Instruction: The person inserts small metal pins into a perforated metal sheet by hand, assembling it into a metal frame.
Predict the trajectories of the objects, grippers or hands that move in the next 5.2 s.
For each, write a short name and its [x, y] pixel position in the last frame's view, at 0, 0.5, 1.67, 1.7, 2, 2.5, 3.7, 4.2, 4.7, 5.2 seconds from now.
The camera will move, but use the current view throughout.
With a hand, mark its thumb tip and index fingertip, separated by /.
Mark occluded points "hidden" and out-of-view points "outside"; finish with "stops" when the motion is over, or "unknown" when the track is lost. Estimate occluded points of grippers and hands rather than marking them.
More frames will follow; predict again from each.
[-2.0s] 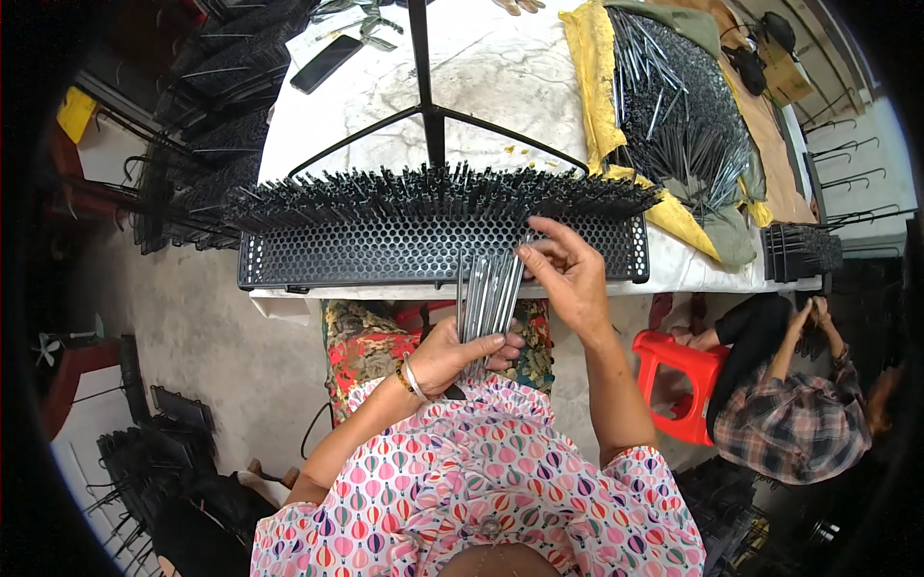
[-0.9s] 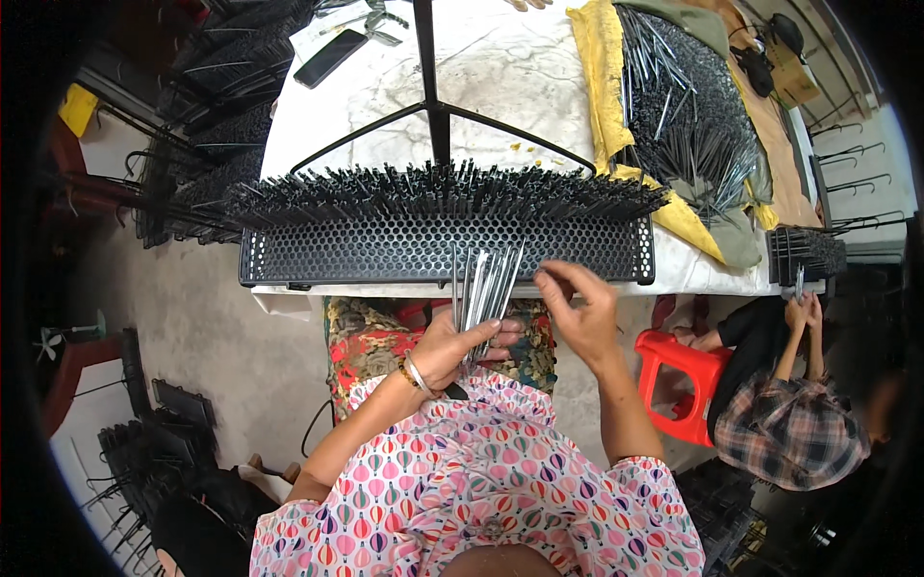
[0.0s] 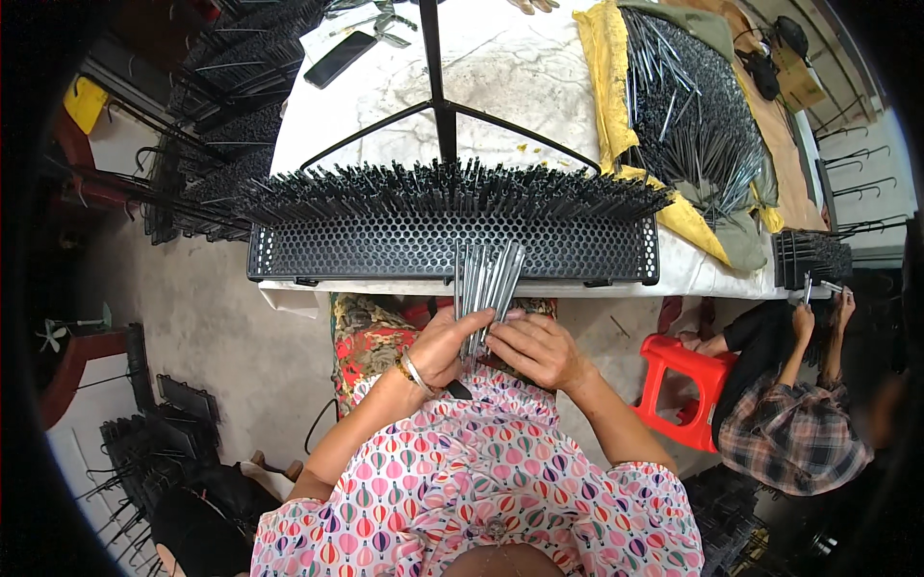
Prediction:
small bunch of metal pins: hidden hidden [516, 280] [516, 280] [530, 286] [622, 193] [627, 196] [613, 195] hidden hidden
left hand: [490, 312]/[510, 309] [492, 306]/[503, 305] [498, 302]/[509, 299] [497, 302]/[507, 299] [501, 308]/[511, 306] [506, 316]/[515, 313] [508, 321]/[516, 311] [509, 318]/[516, 309] [507, 313]/[515, 308] [499, 308]/[511, 306]
right hand: [512, 351]/[496, 338] [510, 337]/[500, 321] [524, 334]/[514, 319] [524, 336]/[512, 323] [545, 324]/[537, 315] [627, 198]/[635, 181] [633, 195]/[639, 179] [613, 201]/[620, 185] [603, 219]/[607, 200] [522, 336]/[512, 316]

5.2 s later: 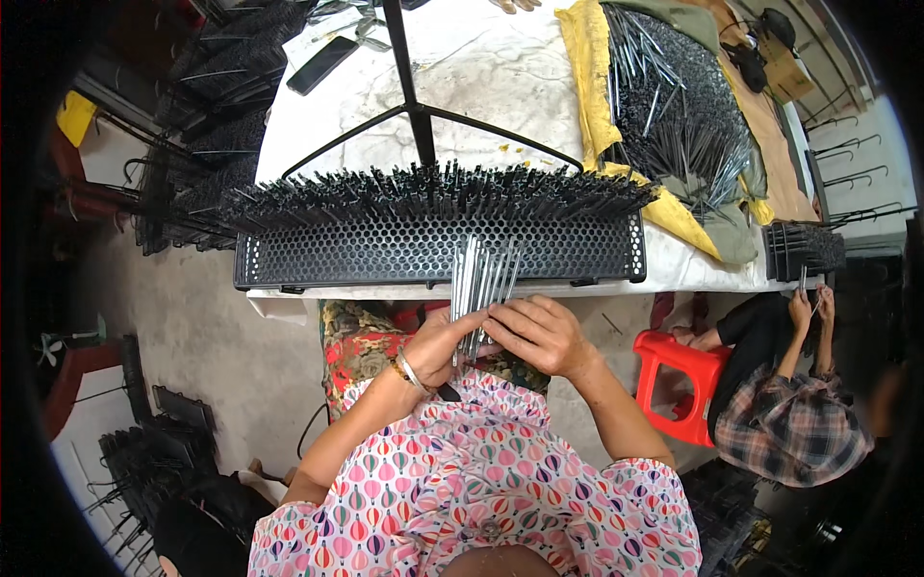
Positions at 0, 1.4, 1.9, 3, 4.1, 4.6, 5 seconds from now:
bundle of metal pins: [479, 290] [484, 291] [480, 289] [493, 295] [498, 295] [499, 298] [481, 287]
left hand: [481, 311]/[494, 308] [493, 315]/[502, 312] [485, 312]/[497, 309] [500, 317]/[510, 314] [504, 318]/[516, 314] [506, 322]/[520, 317] [492, 305]/[505, 304]
right hand: [505, 338]/[494, 319] [597, 224]/[600, 206] [505, 342]/[494, 324] [649, 205]/[655, 194] [625, 216]/[629, 201] [538, 276]/[533, 263] [574, 270]/[573, 253]

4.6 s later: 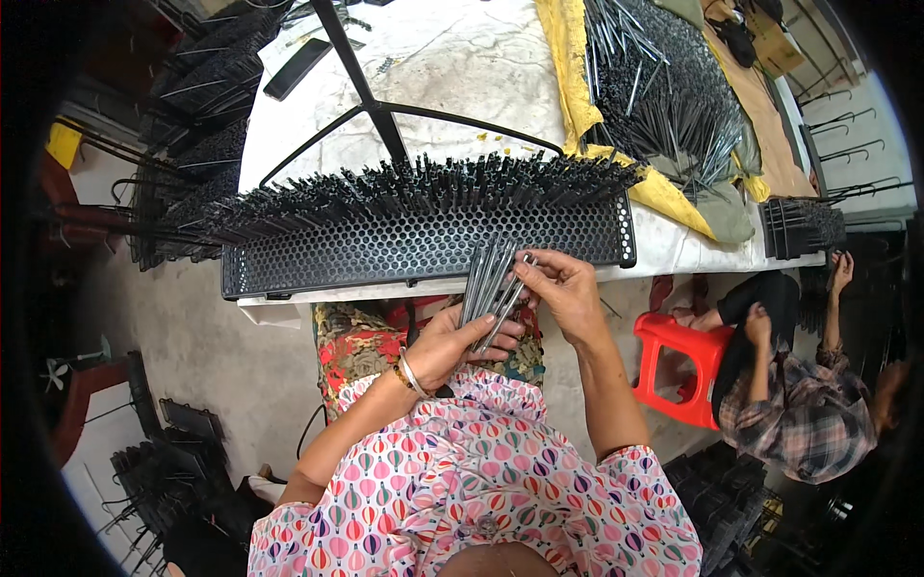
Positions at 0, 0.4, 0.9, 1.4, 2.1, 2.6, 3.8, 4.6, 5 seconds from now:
bundle of metal pins: [484, 291] [465, 281] [471, 282] [477, 286] [484, 283] [488, 279] [484, 284] [482, 275] [496, 283]
small bunch of metal pins: hidden hidden hidden [515, 294] [629, 184] [619, 189] hidden hidden hidden
small bunch of metal pins: hidden hidden hidden hidden hidden hidden [515, 283] [605, 248] [635, 179]
left hand: [492, 316]/[507, 310] [477, 298]/[491, 297] [480, 308]/[493, 306] [488, 318]/[501, 305] [486, 309]/[500, 301] [495, 307]/[505, 303] [495, 309]/[510, 303] [491, 301]/[505, 298] [500, 307]/[515, 301]
right hand: [522, 267]/[517, 253] [557, 259]/[556, 242] [489, 356]/[493, 336] [534, 268]/[530, 259] [639, 186]/[646, 172] [622, 194]/[630, 175] [523, 265]/[524, 265] [620, 243]/[629, 235] [655, 172]/[659, 162]

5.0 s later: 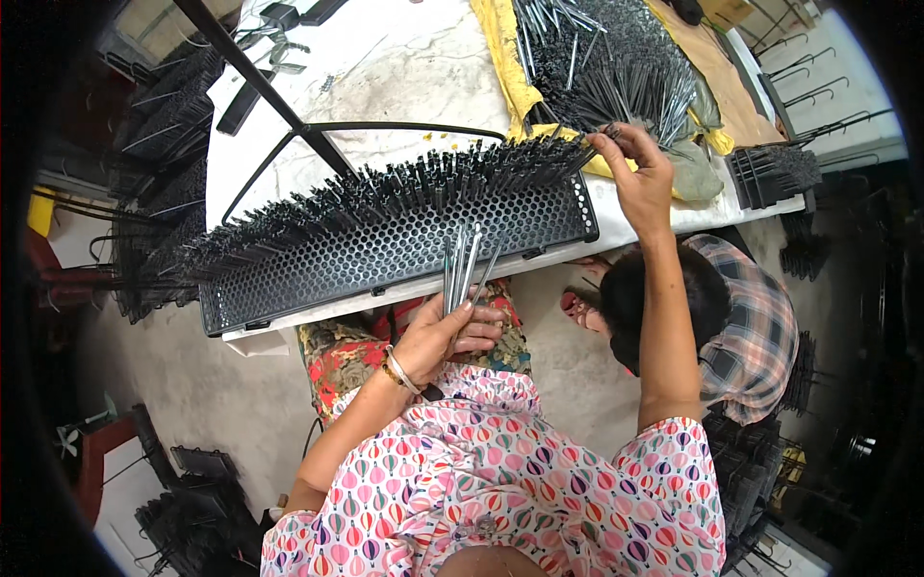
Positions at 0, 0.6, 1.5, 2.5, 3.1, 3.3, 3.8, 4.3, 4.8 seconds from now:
small bunch of metal pins: hidden hidden hidden [604, 190] [610, 157] [608, 151] [584, 144] hidden hidden
right hand: [602, 141]/[606, 130] [607, 150]/[612, 137] [582, 166]/[585, 149] [647, 167]/[636, 161] [628, 145]/[627, 134] [622, 141]/[620, 130] [589, 157]/[592, 140] [528, 235]/[528, 216] [647, 160]/[653, 149]

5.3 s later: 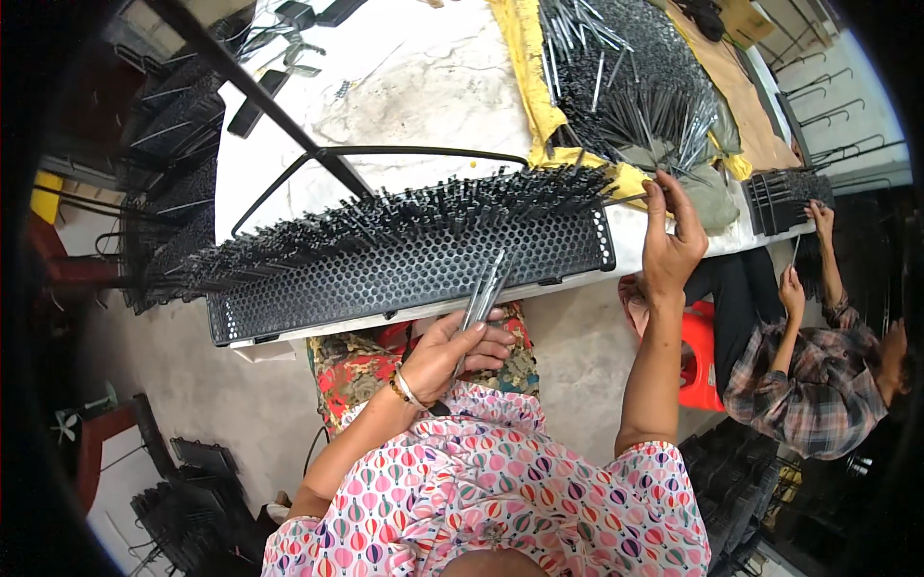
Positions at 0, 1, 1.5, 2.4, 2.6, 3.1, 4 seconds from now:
bundle of metal pins: [482, 300] [435, 300] [429, 320] [410, 302] [416, 302] [341, 318] [272, 346]
metal pin: hidden hidden [443, 318] [431, 359] [441, 311] hidden hidden
left hand: [480, 322]/[499, 314] [434, 320]/[457, 313] [429, 338]/[452, 329] [415, 319]/[435, 315] [421, 326]/[440, 321] [352, 340]/[370, 330] [280, 359]/[299, 344]
right hand: [652, 189]/[661, 175] [474, 311]/[472, 290] [438, 288]/[441, 273] [454, 381]/[440, 370] [449, 264]/[446, 254] [399, 342]/[374, 332] [310, 377]/[288, 377]

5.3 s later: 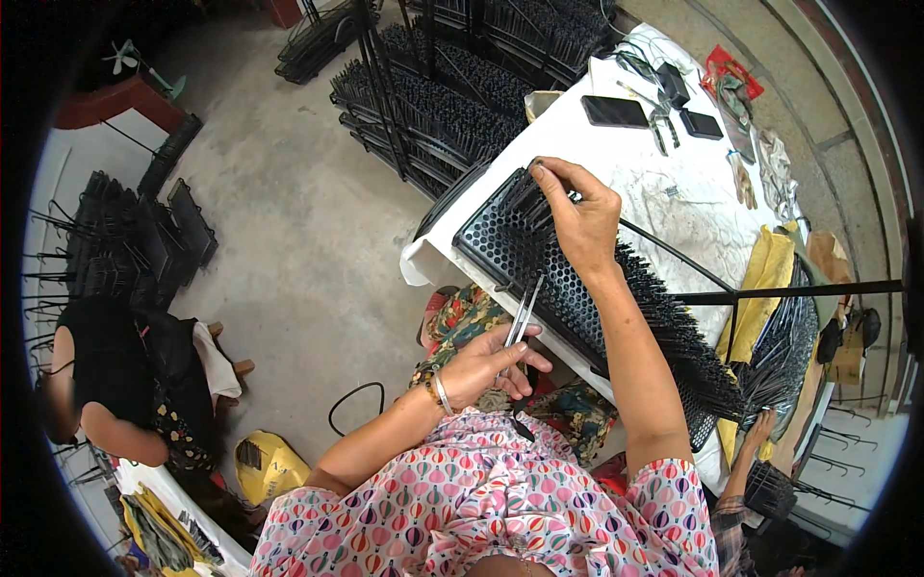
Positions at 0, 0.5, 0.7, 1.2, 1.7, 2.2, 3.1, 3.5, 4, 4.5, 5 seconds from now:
bundle of metal pins: [523, 316] [514, 310] [501, 292] [499, 292] [507, 290] [564, 195] [537, 199] [532, 201] hidden hidden hidden
left hand: [523, 342]/[537, 332] [514, 332]/[530, 330] [502, 319]/[520, 316] [487, 300]/[517, 299] [485, 290]/[520, 295] [496, 305]/[518, 304] [491, 313]/[507, 310] [490, 313]/[506, 309] [497, 322]/[510, 319] [575, 360]/[583, 360] [591, 375]/[594, 375]
right hand: [541, 174]/[541, 161] [528, 192]/[531, 169] [539, 255]/[531, 231] [509, 339]/[495, 320] [508, 339]/[493, 319] [568, 189]/[574, 179] [552, 197]/[558, 189] [544, 199]/[550, 191] [572, 238]/[577, 227] [763, 392]/[769, 390] [736, 374]/[764, 377]

